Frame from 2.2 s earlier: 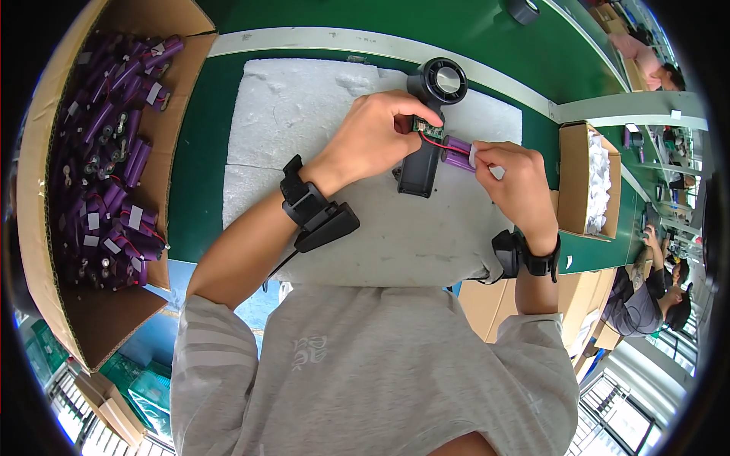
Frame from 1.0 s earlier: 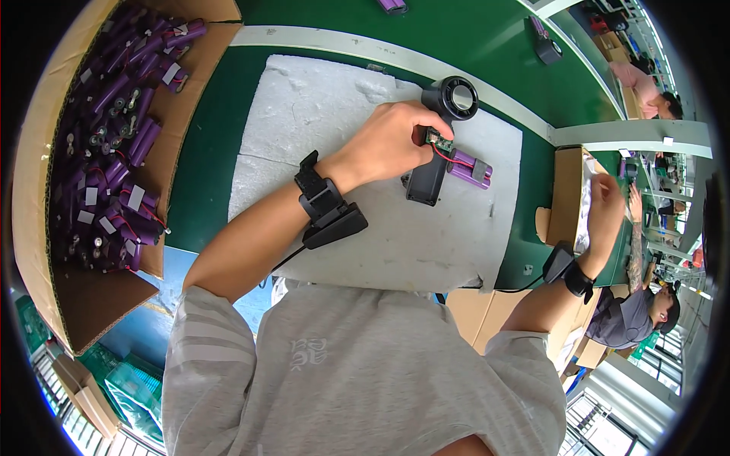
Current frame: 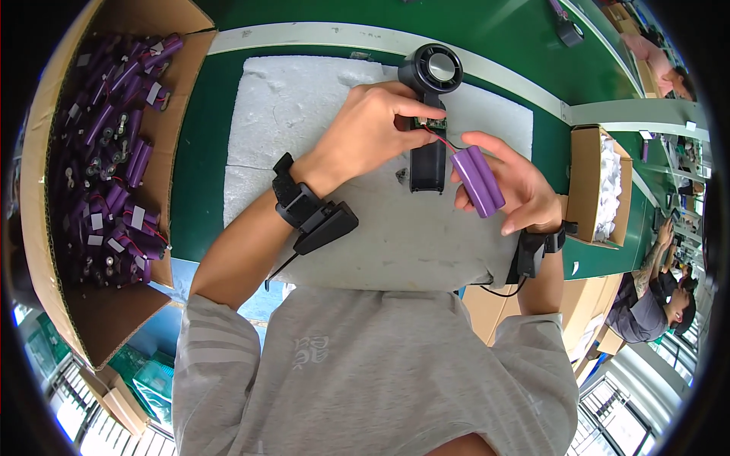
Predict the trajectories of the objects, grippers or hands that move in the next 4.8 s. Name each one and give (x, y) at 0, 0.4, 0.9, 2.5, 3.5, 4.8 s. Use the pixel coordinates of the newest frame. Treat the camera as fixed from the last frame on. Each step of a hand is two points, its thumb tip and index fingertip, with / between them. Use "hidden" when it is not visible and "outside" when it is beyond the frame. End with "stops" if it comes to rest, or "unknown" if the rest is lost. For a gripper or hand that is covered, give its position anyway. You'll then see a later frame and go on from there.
black handheld fan: (430, 112) (429, 112) (430, 111) (431, 104) (521, 1) (521, 1)
purple battery pack: (478, 181) (472, 178) (431, 171) (427, 157) (530, 24) (530, 24)
black handheld fan: hidden hidden hidden hidden outside (450, 95)
left hand: (422, 136)/(439, 115) (428, 138)/(440, 115) (423, 130)/(439, 114) (424, 158)/(438, 117) (424, 96)/(420, 69) (447, 117)/(450, 94)
right hand: (499, 222)/(460, 135) (486, 221)/(454, 136) (431, 207)/(433, 147) (422, 186)/(433, 129) (438, 27)/outside (426, 180)/(426, 170)

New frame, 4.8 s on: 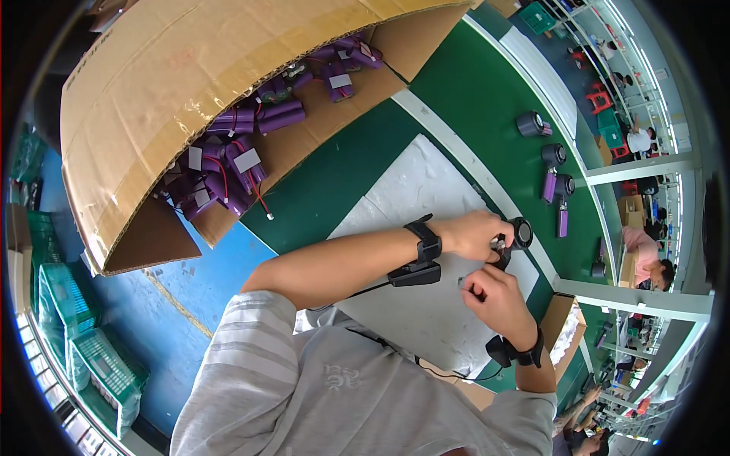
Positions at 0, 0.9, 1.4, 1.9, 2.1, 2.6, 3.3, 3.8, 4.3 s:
black handheld fan: (510, 245) (493, 267) stops
purple battery pack: hidden (448, 85) (515, 289) (507, 284) (496, 288) (487, 288) (485, 287) (490, 293) hidden
left hand: (495, 256)/(504, 243) (486, 264)/(492, 260) (482, 265)/(485, 259) (469, 274)/(479, 264) (466, 273)/(483, 259) (469, 272)/(481, 264) (470, 268)/(482, 268) stops
right hand: (468, 288)/(475, 283) (473, 63)/(464, 69) (523, 262)/(527, 265) (490, 269)/(509, 263) (482, 273)/(494, 269) (479, 274)/(484, 278) (476, 276)/(482, 276) stops

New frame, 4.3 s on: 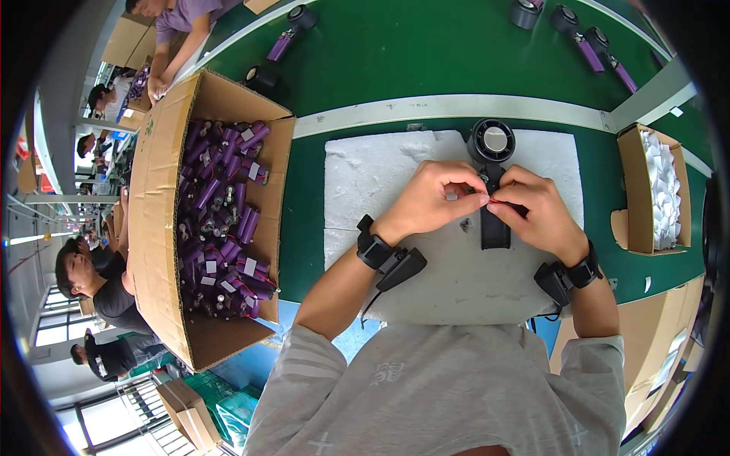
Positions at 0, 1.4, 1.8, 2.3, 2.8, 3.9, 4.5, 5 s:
left hand: (480, 203)/(482, 196) (477, 207)/(485, 187) (473, 202)/(488, 178) (475, 197)/(488, 173) (467, 199)/(478, 181) (481, 207)/(485, 183) stops
right hand: (495, 207)/(494, 200) (499, 207)/(494, 201) (496, 204)/(494, 196) (491, 196)/(491, 168) (484, 200)/(486, 173) (498, 199)/(497, 184) (499, 191)/(498, 177) (498, 190)/(498, 175)

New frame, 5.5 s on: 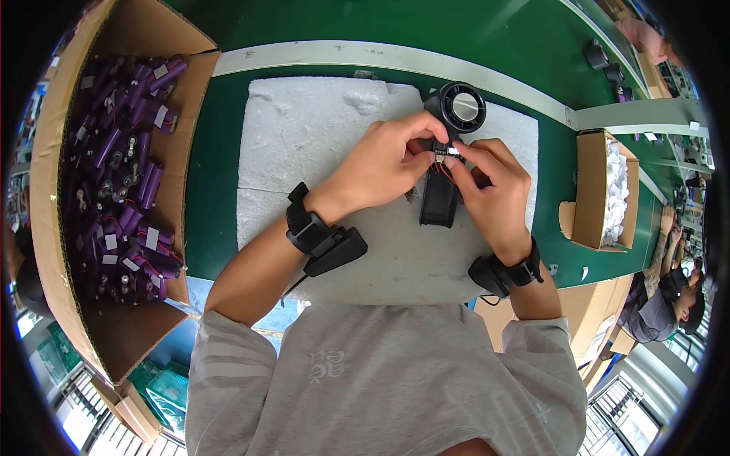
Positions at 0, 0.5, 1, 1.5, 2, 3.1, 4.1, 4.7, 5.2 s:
black handheld fan: (448, 149) (450, 149) (440, 136) stops
purple battery pack: (469, 194) (466, 197) (476, 180) (469, 170) (468, 170) (474, 166) (476, 209) (476, 200) (446, 191)
white backing paper: hidden hidden (483, 182) (478, 167) (477, 166) (489, 160) hidden hidden hidden
left hand: (423, 159)/(439, 142) (425, 156)/(458, 149) (421, 157)/(448, 139) (419, 155)/(441, 139) (419, 151)/(443, 136) (422, 153)/(446, 134) stops
right hand: (453, 159)/(457, 144) (452, 163)/(464, 151) (466, 195)/(470, 154) (479, 182)/(480, 173) (482, 179)/(483, 172) (511, 167)/(512, 163) (476, 214)/(461, 151) (482, 238)/(464, 152) (449, 225)/(450, 154)

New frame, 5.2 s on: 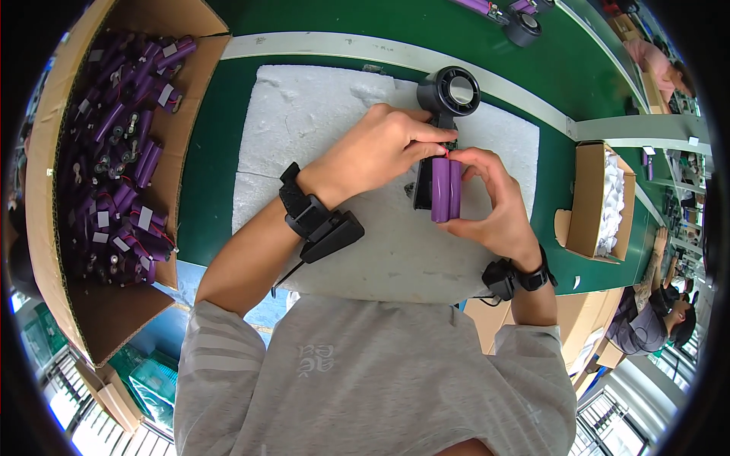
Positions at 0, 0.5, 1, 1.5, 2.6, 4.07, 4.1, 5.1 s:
black handheld fan: (443, 132) (443, 130) (444, 129) (443, 128) (586, 15) stops
purple battery pack: (446, 189) (435, 184) (435, 179) (434, 177) (607, 40) stops
purple battery pack: hidden hidden hidden hidden hidden (426, 11) (426, 14) (431, 31)
left hand: (438, 150)/(452, 134) (431, 151)/(452, 134) (433, 144)/(453, 133) (430, 176)/(454, 139) (438, 122)/(442, 83) (422, 2)/(442, 24) (422, 4)/(441, 25) (434, 10)/(439, 37)
right hand: (446, 224)/(452, 153) (434, 218)/(440, 175) (434, 210)/(454, 197) (432, 205)/(457, 177) (454, 112)/(462, 62) (424, 27)/(433, 21) (427, 28)/(436, 23) (428, 49)/(418, 50)

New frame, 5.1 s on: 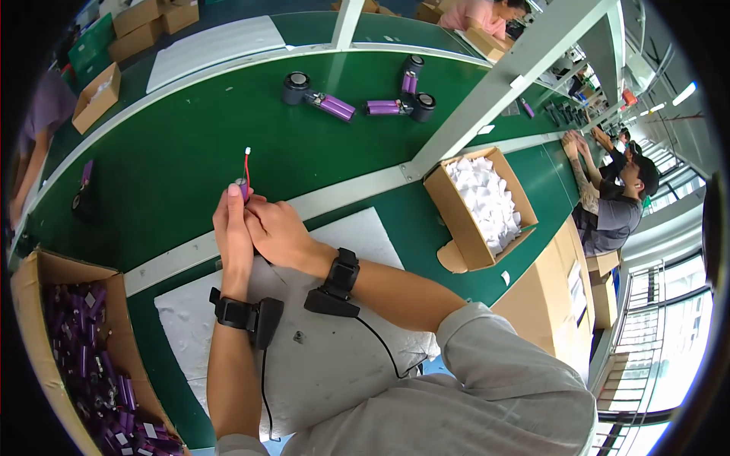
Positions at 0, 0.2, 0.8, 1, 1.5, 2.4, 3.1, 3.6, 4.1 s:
purple battery pack: (243, 193) (242, 195) (236, 196) (234, 196) (243, 196) (227, 210) (222, 205) (237, 198) (249, 192)
white backing paper: hidden hidden hidden hidden hidden (250, 212) (435, 248) stops
left hand: (231, 180)/(253, 190) (230, 182)/(250, 190) (216, 185)/(246, 194) (212, 186)/(245, 195) (226, 182)/(252, 192) (190, 195)/(236, 193) (191, 193)/(229, 189) (215, 187)/(242, 174) (226, 182)/(254, 178)
right hand: (249, 211)/(246, 213) (246, 210)/(243, 216) (243, 215)/(243, 221) (244, 214)/(243, 219) (249, 214)/(246, 217) (257, 216)/(264, 228) (237, 203)/(240, 194) (243, 221)/(243, 194) (249, 210)/(253, 197)

